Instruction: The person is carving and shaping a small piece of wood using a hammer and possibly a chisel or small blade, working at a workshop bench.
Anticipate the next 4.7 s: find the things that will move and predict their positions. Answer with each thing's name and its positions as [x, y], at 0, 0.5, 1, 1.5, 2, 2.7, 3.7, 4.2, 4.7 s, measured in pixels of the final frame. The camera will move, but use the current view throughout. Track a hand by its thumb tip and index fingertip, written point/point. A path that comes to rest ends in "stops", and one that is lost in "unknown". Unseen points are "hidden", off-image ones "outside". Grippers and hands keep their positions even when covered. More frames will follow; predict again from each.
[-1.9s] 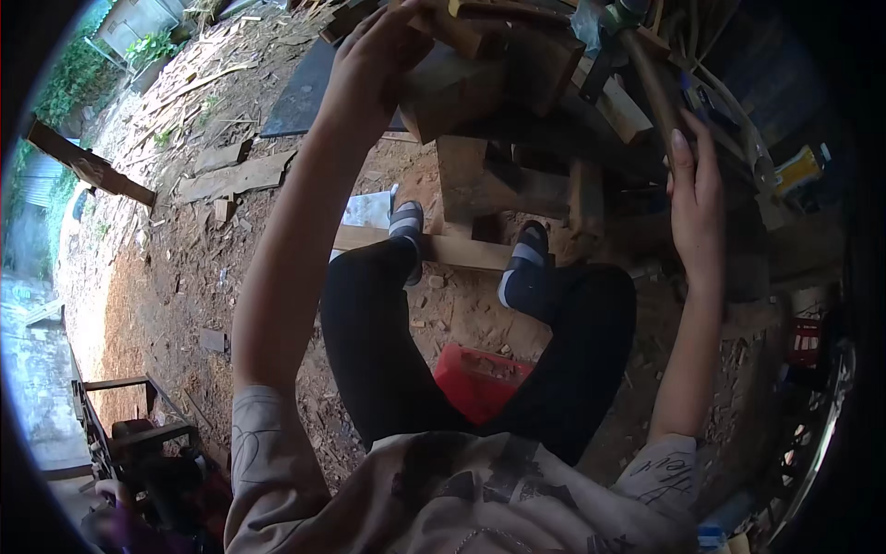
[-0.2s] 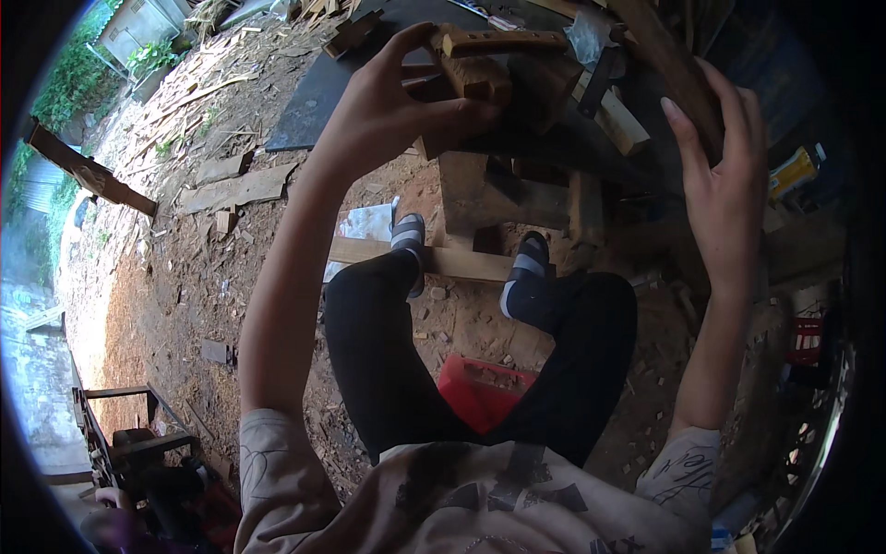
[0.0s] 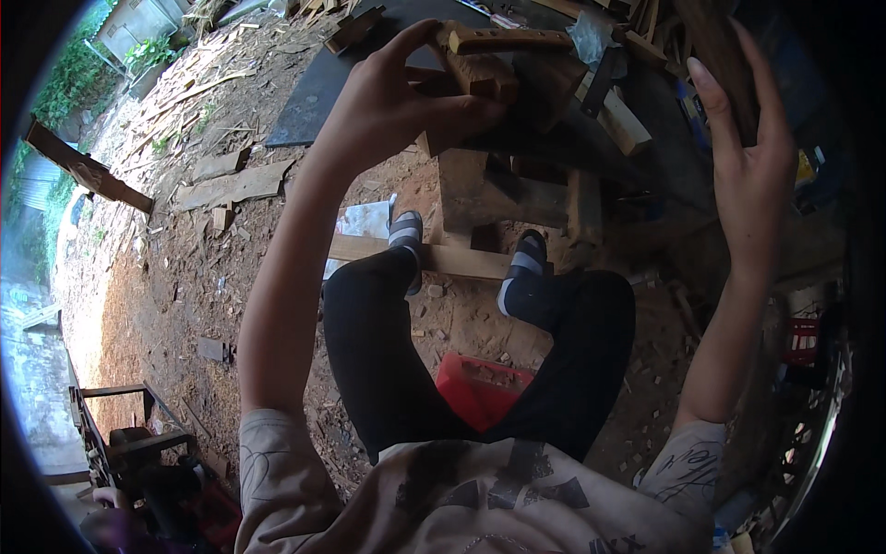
claw hammer with wooden handle: [720, 62] [723, 60] [701, 49] [663, 44] [642, 25] [609, 20] [643, 49] [654, 48] [654, 53]
reddish notched wood block: [479, 72] [481, 68] [478, 66] [474, 67] [466, 63] [458, 66] stops
wide grooved wood block: [446, 127] [446, 127] [446, 127] [446, 127] [446, 127] [446, 127] [455, 104] [437, 105] [443, 116]
left hand: [474, 106]/[443, 27] [476, 97]/[446, 22] [472, 99]/[442, 28] [474, 103]/[436, 28] [461, 98]/[432, 32] [462, 104]/[420, 38] [450, 120]/[411, 32] [424, 117]/[405, 67] [425, 137]/[401, 101]
right hand: [709, 75]/[725, 22] [696, 81]/[707, 12] [697, 75]/[713, 1] [692, 98]/[699, 43] [674, 69]/[677, 2] [631, 87]/[619, 11] [670, 93]/[667, 20] [668, 102]/[652, 28] [662, 106]/[647, 35]

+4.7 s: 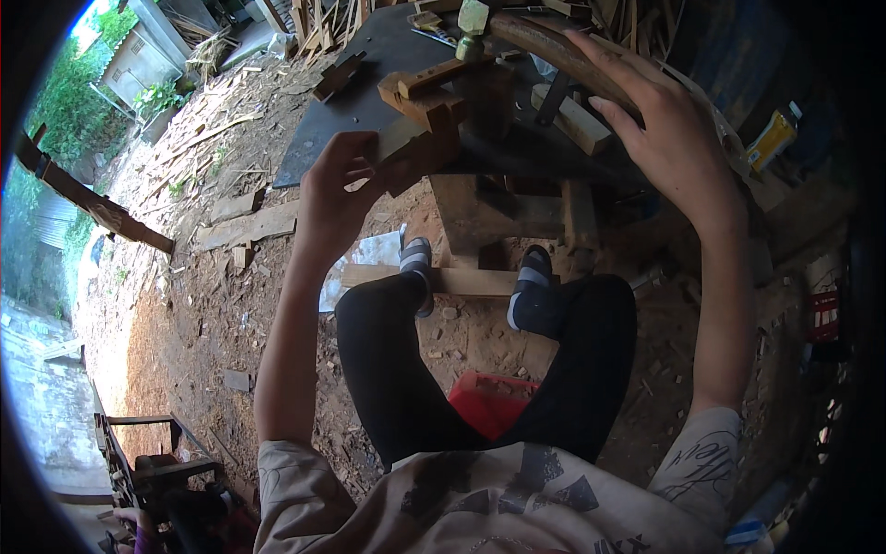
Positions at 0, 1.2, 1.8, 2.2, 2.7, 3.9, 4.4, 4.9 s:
claw hammer with wooden handle: [563, 57] [556, 73] [554, 75] [596, 92] [646, 128] [661, 161] stops
narrow wooden strip with rivets: [439, 75] [439, 75] [439, 75] [439, 75] [439, 75] [458, 70] [511, 81] [513, 124]
reddish notched wood block: [422, 104] [422, 104] [422, 104] [422, 104] [422, 104] [534, 58] [526, 61] [526, 61]
wide grooved wood block: [413, 150] [383, 181] [373, 200] [325, 173] [351, 134] [342, 125] stops
dark brown wood block: [487, 101] [487, 101] [487, 101] [487, 101] [487, 101] [487, 101] [520, 118] [568, 150]
left hand: [402, 170]/[380, 141] [341, 201]/[332, 172] [333, 194]/[331, 171] [274, 175]/[283, 157] [325, 145]/[309, 129] [417, 113]/[395, 82] [439, 118]/[436, 120] [511, 164]/[487, 175]
right hand: [603, 102]/[571, 39] [599, 126]/[576, 44] [586, 124]/[564, 54] [612, 144]/[611, 82] [667, 161]/[672, 132] [601, 128]/[643, 74] [510, 130]/[557, 74] [555, 174]/[572, 113]

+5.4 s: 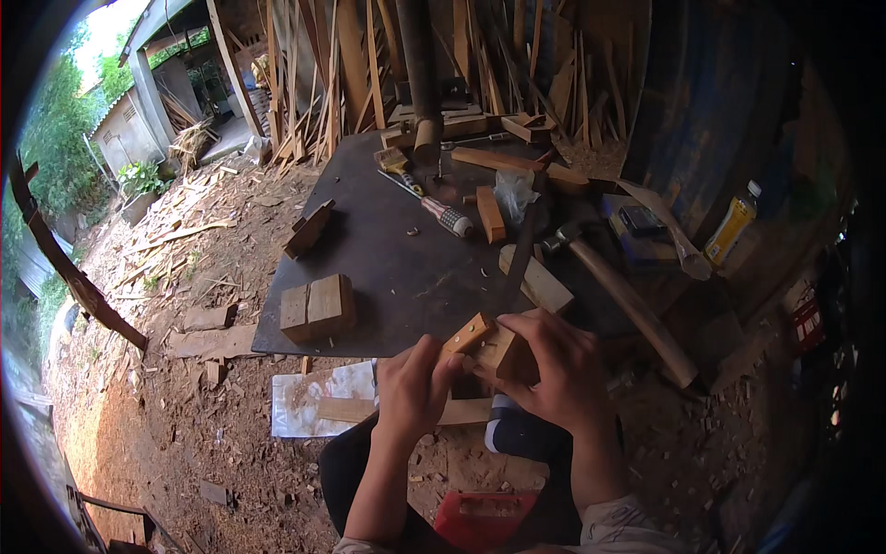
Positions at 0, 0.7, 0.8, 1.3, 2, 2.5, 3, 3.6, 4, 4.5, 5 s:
claw hammer with wooden handle: [623, 295] [623, 295] [623, 295] [623, 295] [623, 295] [623, 295] [623, 295] [616, 280] [611, 269] [608, 265] [598, 290]
narrow wooden strip with rivets: [461, 341] [464, 337] [465, 336] [460, 330] [367, 327] [324, 338] [428, 296] [467, 324] [454, 328] [463, 333] [462, 335]
dark brown wood block: [509, 353] [520, 342] [521, 340] [518, 333] [487, 366] [447, 288] [433, 257] stops
left hand: [461, 353]/[442, 361] [476, 348]/[456, 352] [477, 348]/[456, 355] [471, 343]/[449, 355] [354, 344]/[395, 345] [313, 333]/[357, 327] [422, 308]/[417, 297] [448, 339]/[445, 311] [426, 335]/[423, 325] [439, 348]/[436, 330] [446, 344]/[412, 336]
right hand: [497, 373]/[510, 318] [495, 365]/[508, 311] [496, 363]/[510, 309] [489, 354]/[511, 302] [472, 394]/[489, 337] [426, 348]/[457, 256] [505, 327]/[513, 286] [612, 285]/[632, 266] [615, 276]/[635, 266] [612, 279]/[629, 264] [600, 329]/[615, 282]

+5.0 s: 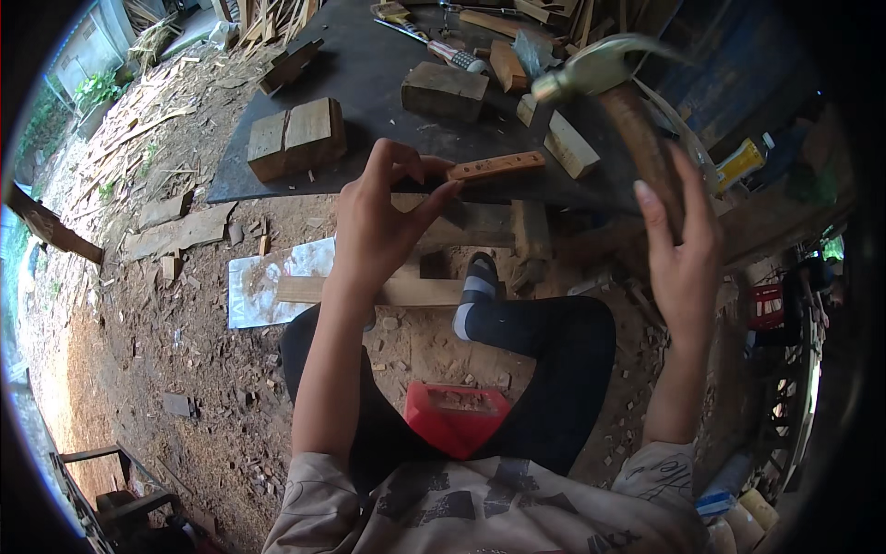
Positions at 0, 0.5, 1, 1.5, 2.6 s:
claw hammer with wooden handle: [645, 150] [676, 122] [683, 130] [684, 131] [578, 248]
left hand: [456, 185]/[417, 169] [461, 184]/[415, 174] [463, 182]/[416, 174] [462, 185]/[417, 177] [486, 217]/[469, 223]
right hand: [648, 188]/[665, 145] [675, 174]/[696, 128] [680, 176]/[702, 136] [675, 181]/[696, 132] [574, 262]/[584, 254]

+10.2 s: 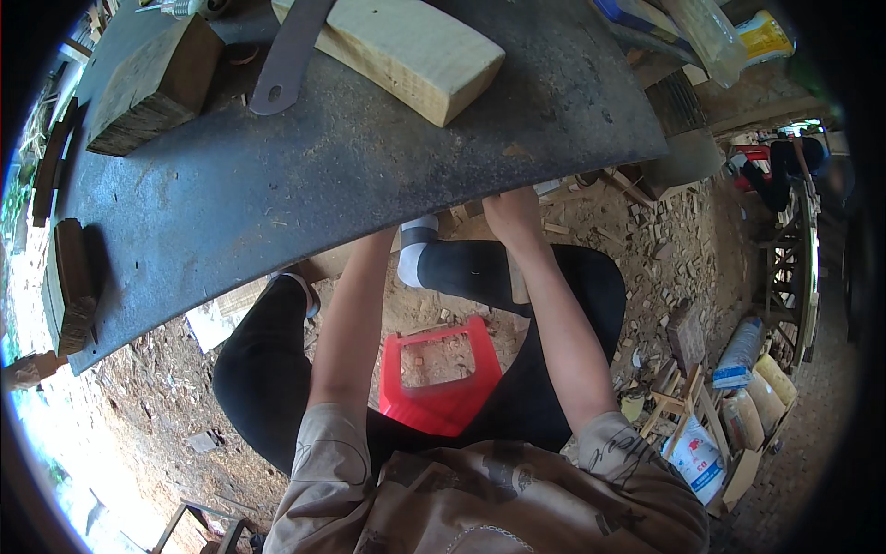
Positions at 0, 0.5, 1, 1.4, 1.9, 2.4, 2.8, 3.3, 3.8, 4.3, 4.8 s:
claw hammer with wooden handle: [518, 274] [516, 281] [520, 271] [513, 257] [515, 263] [516, 264] [516, 265] [469, 167] [374, 267] [373, 298] [380, 283]
narrow wooden strip with rivets: hidden hidden hidden hidden hidden hidden hidden hidden [288, 222] [314, 246] [315, 235]
right hand: [490, 174]/[501, 166] [486, 183]/[493, 168] [493, 165]/[502, 161] [493, 156]/[498, 152] [489, 159]/[495, 160] [479, 167]/[486, 166] [488, 159]/[496, 151] [468, 163]/[485, 151] [402, 293]/[394, 239] [397, 326]/[387, 291] [402, 305]/[396, 266]

